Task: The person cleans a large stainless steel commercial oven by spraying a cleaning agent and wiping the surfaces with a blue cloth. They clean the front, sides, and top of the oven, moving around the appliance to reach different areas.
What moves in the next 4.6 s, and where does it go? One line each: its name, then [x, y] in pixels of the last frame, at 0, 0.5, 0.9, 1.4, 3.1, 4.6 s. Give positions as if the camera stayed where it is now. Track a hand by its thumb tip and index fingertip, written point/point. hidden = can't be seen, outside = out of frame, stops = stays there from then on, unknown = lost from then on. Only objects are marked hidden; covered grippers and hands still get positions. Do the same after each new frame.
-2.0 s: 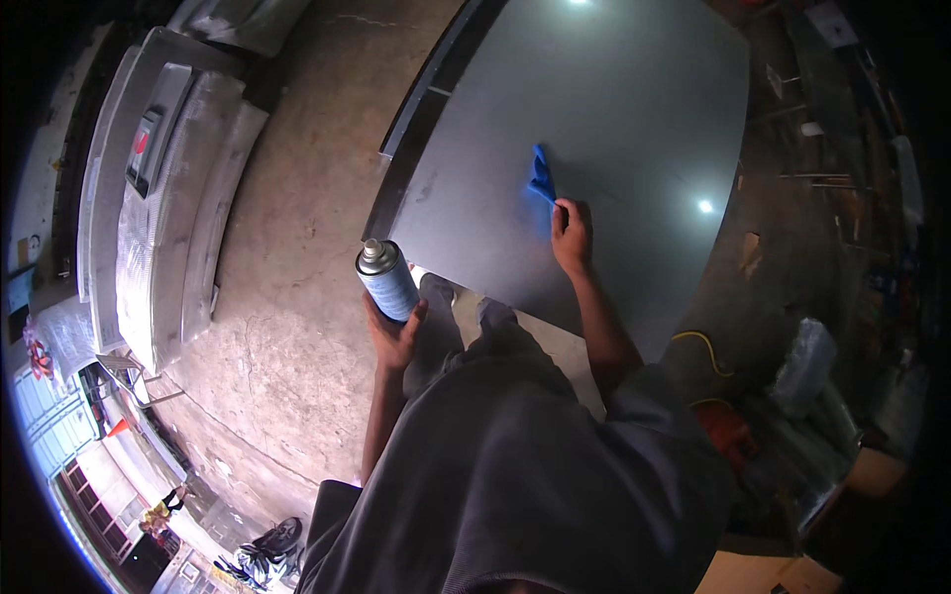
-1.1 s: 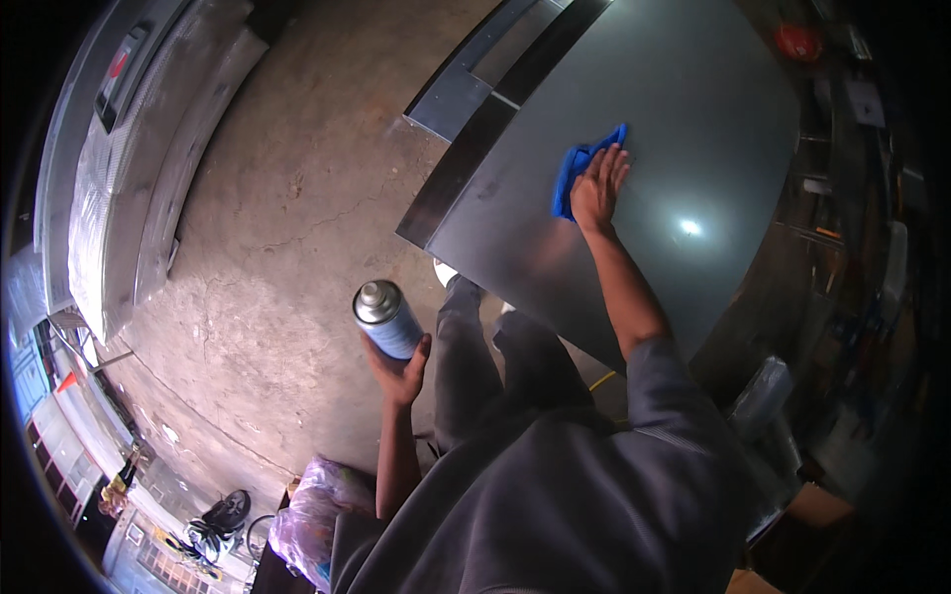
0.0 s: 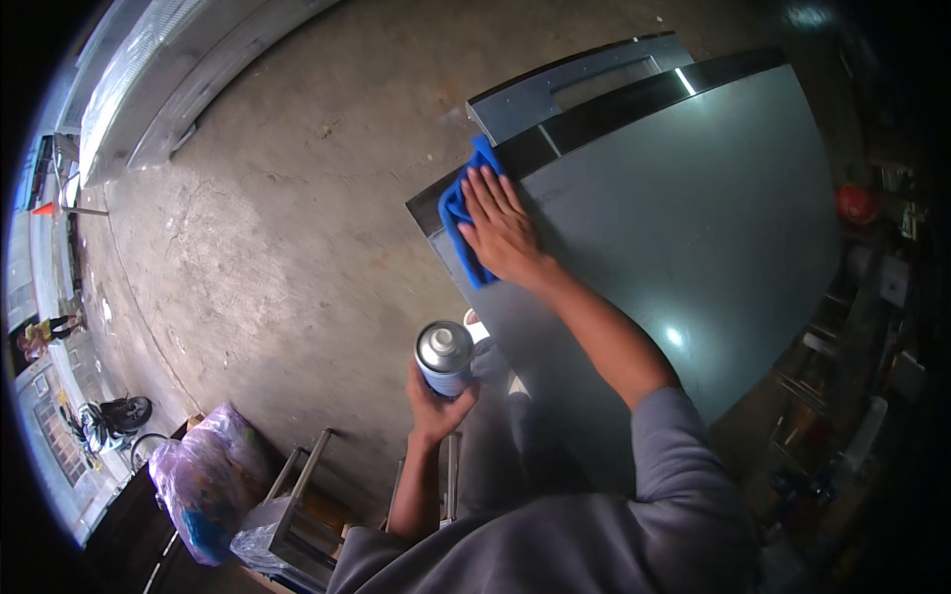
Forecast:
blue cleaning cloth: [471, 211] [576, 154] [519, 242] [607, 374] [675, 269] [782, 195]
light blue aerosol spray can: [444, 359] [438, 356] [454, 368] [532, 409] [625, 431] [750, 394]
left hand: [472, 385]/[437, 352] [467, 378]/[434, 347] [487, 386]/[466, 349] [554, 430]/[529, 392] [640, 446]/[605, 427] [755, 396]/[756, 365]
right hand: [466, 227]/[471, 182] [553, 158]/[579, 125] [508, 267]/[514, 220] [593, 406]/[604, 369] [667, 282]/[680, 258] [773, 187]/[784, 176]

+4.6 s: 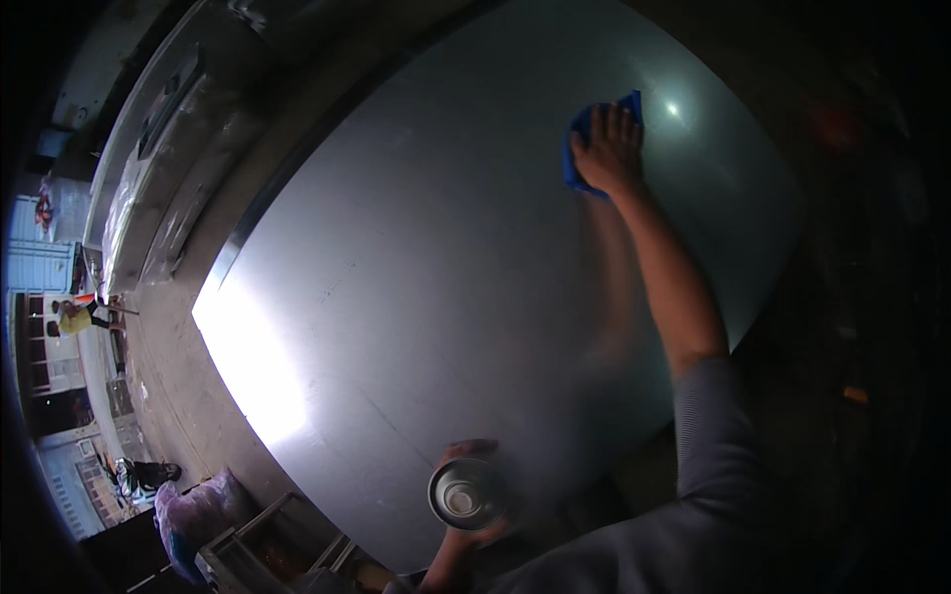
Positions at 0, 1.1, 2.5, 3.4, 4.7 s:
blue cleaning cloth: [599, 141] [637, 298] [426, 496] [329, 438] [250, 368]
light blue aerosol spray can: [468, 493] [511, 475] [374, 592] [368, 532] [327, 551]
left hand: [525, 497]/[473, 445] [558, 483]/[532, 449] outside/[373, 575] [379, 511]/[346, 525] [336, 536]/[311, 546]
right hand: [566, 141]/[590, 114] [644, 345]/[642, 304] [422, 517]/[407, 486] [339, 459]/[308, 432] [248, 381]/[236, 363]

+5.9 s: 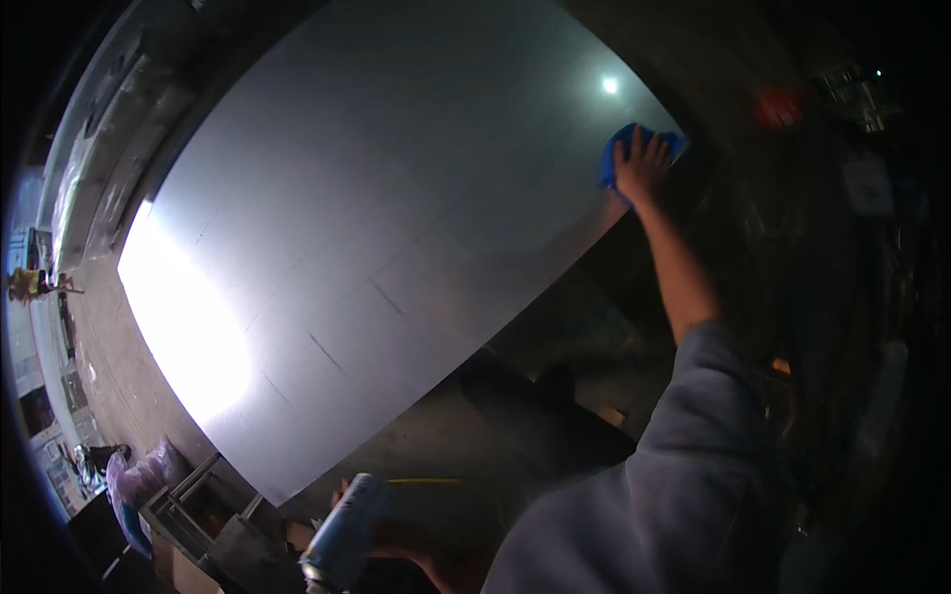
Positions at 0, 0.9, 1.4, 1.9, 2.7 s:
blue cleaning cloth: [636, 157] [379, 50] [396, 7] [326, 28] [523, 187]
light blue aerosol spray can: [346, 532] [450, 360] [411, 310] [456, 285] [576, 503]
left hand: [352, 528]/[318, 501] [446, 360]/[420, 351] [418, 292]/[368, 307] [480, 250]/[412, 289] [601, 467]/[540, 501]
right hand: [602, 151]/[621, 128] [369, 67]/[371, 43] [383, 15]/[385, 5] [314, 41]/[313, 22] [512, 196]/[504, 167]

